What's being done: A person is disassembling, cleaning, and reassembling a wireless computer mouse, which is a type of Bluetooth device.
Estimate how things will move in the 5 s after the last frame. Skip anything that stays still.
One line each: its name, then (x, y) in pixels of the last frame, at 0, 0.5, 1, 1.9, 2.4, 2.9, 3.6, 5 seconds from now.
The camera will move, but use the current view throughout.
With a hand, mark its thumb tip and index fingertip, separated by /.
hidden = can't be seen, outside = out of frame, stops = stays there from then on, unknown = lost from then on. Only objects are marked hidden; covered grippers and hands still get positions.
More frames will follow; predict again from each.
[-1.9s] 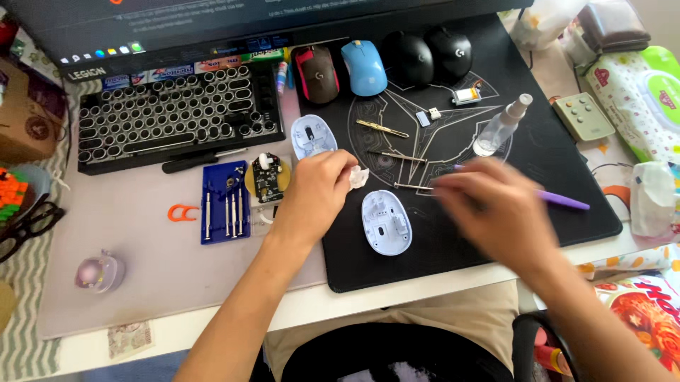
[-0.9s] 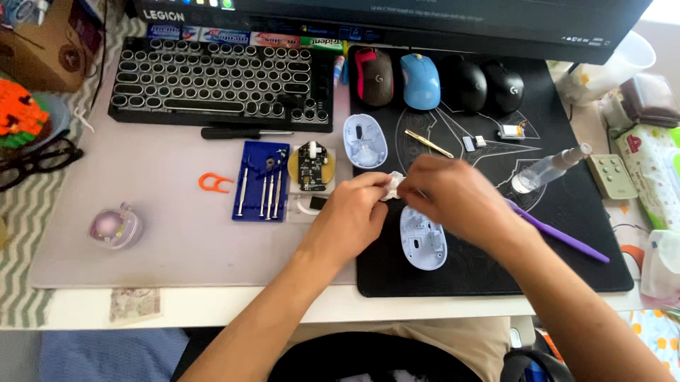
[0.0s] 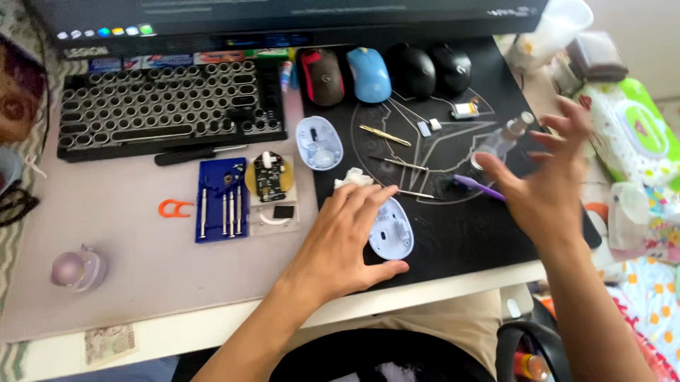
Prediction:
pale blue mouse bottom shell: (390, 229) (388, 226) (429, 249) (427, 289) (413, 254) (407, 248) (406, 261) (392, 254)
small clear spray bottle: (500, 142) (527, 197) (459, 284) (494, 301) (516, 315) (504, 313) (497, 297) (580, 165)
left hand: (406, 268)/(394, 188) (405, 262)/(397, 177) (431, 297)/(463, 189) (421, 348)/(470, 235) (388, 278)/(434, 211) (395, 239)/(427, 215) (394, 249)/(430, 230) (381, 245)/(411, 208)
right hand: (483, 151)/(559, 103) (512, 211)/(535, 166) (455, 301)/(438, 270) (485, 315)/(472, 283) (486, 324)/(499, 269) (473, 315)/(487, 277) (465, 304)/(470, 262) (508, 206)/(516, 195)

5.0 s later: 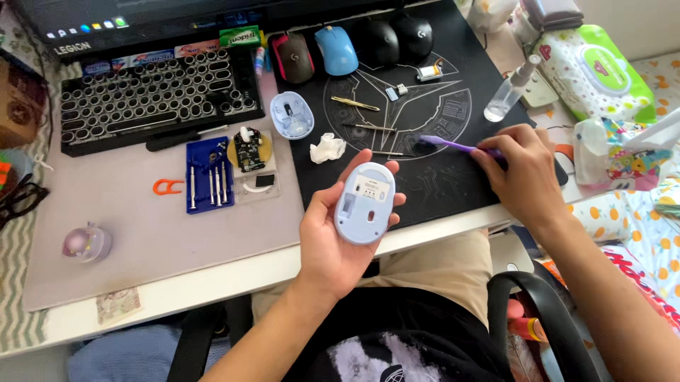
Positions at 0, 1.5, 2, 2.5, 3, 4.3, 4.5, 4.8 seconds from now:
pale blue mouse bottom shell: (364, 203) (358, 213) (362, 220) (354, 217) (350, 215) (351, 219) (356, 227) (353, 226)
purple toothbrush: (474, 151) (415, 216) (415, 202) (419, 201) (425, 220) (400, 259) (410, 236) (407, 254)
left hand: (344, 186)/(371, 153) (307, 188)/(364, 168) (312, 193)/(367, 177) (304, 193)/(362, 174) (293, 190)/(358, 173) (294, 187)/(351, 170) (298, 181)/(375, 176) (294, 182)/(378, 178)
right hand: (476, 154)/(483, 143) (412, 220)/(434, 230) (418, 211)/(439, 224) (424, 222)/(442, 235) (424, 235)/(444, 247) (409, 260)/(430, 273) (416, 243)/(434, 256) (417, 248)/(438, 262)

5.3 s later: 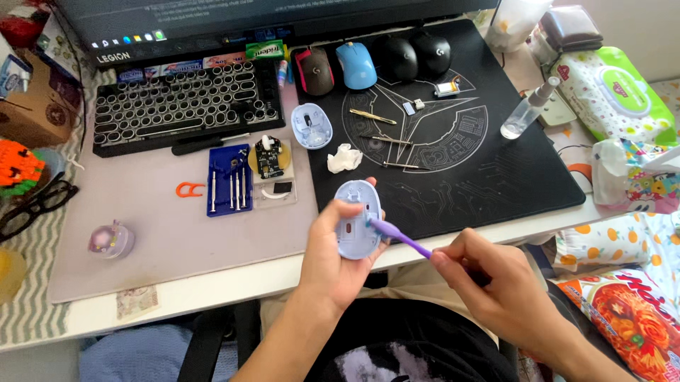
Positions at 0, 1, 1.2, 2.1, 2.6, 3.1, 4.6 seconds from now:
pale blue mouse bottom shell: (357, 220) (322, 217) (326, 219) (338, 217) (326, 223) (345, 233) (315, 220)
purple toothbrush: (427, 253) (406, 251) (394, 269) (391, 262) (360, 252) (361, 240) (377, 253)
left hand: (361, 206)/(368, 185) (277, 208)/(304, 169) (281, 210)/(308, 177) (283, 205)/(327, 171) (272, 222)/(307, 183) (289, 229)/(324, 179) (268, 201)/(306, 171)
right hand: (438, 260)/(455, 275) (403, 267)/(422, 280) (402, 275)/(420, 291) (392, 264)/(419, 277) (371, 261)/(394, 278) (371, 252)/(400, 270) (386, 256)/(410, 282)

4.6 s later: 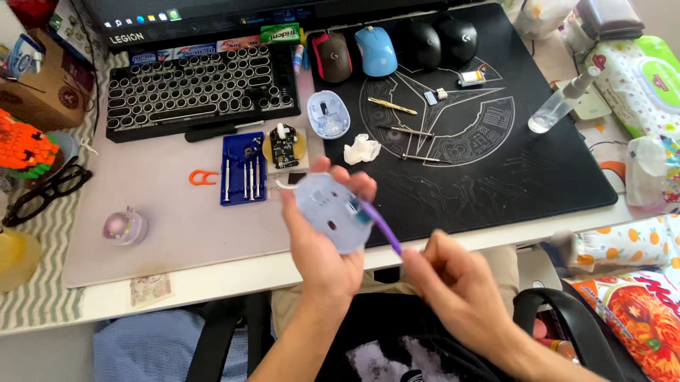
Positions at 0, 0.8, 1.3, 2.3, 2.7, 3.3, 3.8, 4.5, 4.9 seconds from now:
crumpled white tissue: (361, 149) (361, 149) (363, 145) (347, 178) (361, 171) (352, 170) (364, 155) (323, 178) (331, 197)
pale blue mouse bottom shell: (333, 212) (330, 199) (340, 188) (348, 200) (352, 202) (355, 217) (351, 210) (343, 180) (338, 175)
purple toothbrush: (397, 248) (500, 152) (513, 147) stops
left hand: (284, 191)/(324, 160) (291, 174)/(331, 156) (315, 162)/(343, 146) (328, 171)/(360, 161) (335, 170)/(369, 170) (346, 175)/(368, 193) (342, 167)/(384, 192) (288, 162)/(350, 143) (283, 158)/(346, 139)
right hand: (405, 252)/(430, 279) (500, 158)/(513, 163) (390, 151)/(383, 141) (347, 193)/(367, 191) (371, 186)/(377, 184) (375, 176)/(366, 180) (383, 173)/(375, 175) (353, 189)/(333, 186) (366, 207)/(342, 201)

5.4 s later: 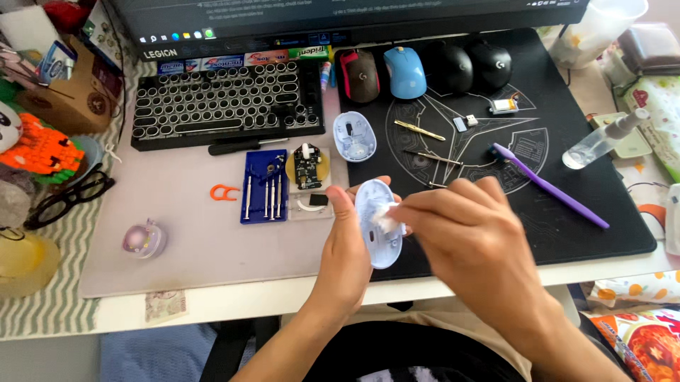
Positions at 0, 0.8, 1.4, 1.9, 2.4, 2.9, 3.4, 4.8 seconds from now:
crumpled white tissue: (385, 220) (363, 222) (373, 241) (409, 253) (384, 256) (366, 255) (410, 242) (412, 243)
pale blue mouse bottom shell: (378, 224) (370, 212) (366, 212) (364, 214) (363, 218) (368, 220) (385, 229) (378, 240)
left hand: (327, 193)/(389, 182) (319, 180)/(386, 170) (312, 184)/(380, 169) (312, 177)/(378, 169) (331, 182)/(380, 175) (340, 187)/(378, 180) (368, 186)/(393, 186) (350, 202)/(393, 191)
right hand: (409, 214)/(387, 222) (385, 241)/(367, 234) (379, 246)/(371, 236) (410, 255)/(403, 250) (399, 266)/(388, 256) (374, 262)/(383, 272) (414, 246)/(412, 238) (419, 248)/(407, 248)

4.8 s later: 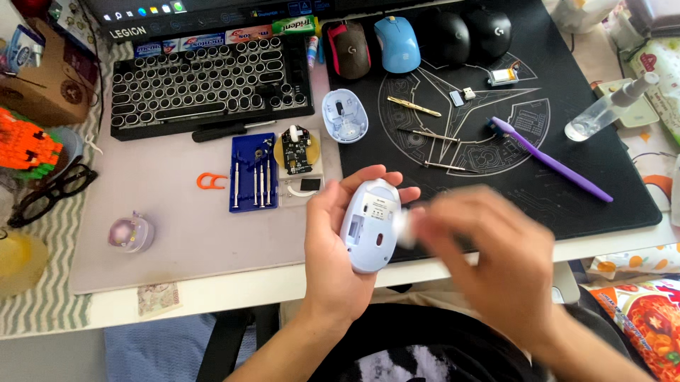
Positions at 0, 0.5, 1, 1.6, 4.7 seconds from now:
crumpled white tissue: (406, 227) (375, 232) (343, 237) (485, 142) (487, 141)
pale blue mouse bottom shell: (371, 225) (362, 221) (366, 227) (354, 206) (397, 142)
left hand: (339, 185)/(385, 172) (295, 186)/(374, 171) (297, 192)/(385, 178) (331, 182)/(365, 166) unknown
right hand: (413, 232)/(401, 232) (374, 269)/(360, 256) (370, 247)/(348, 244) (498, 146)/(494, 144) (402, 177)/(421, 131)

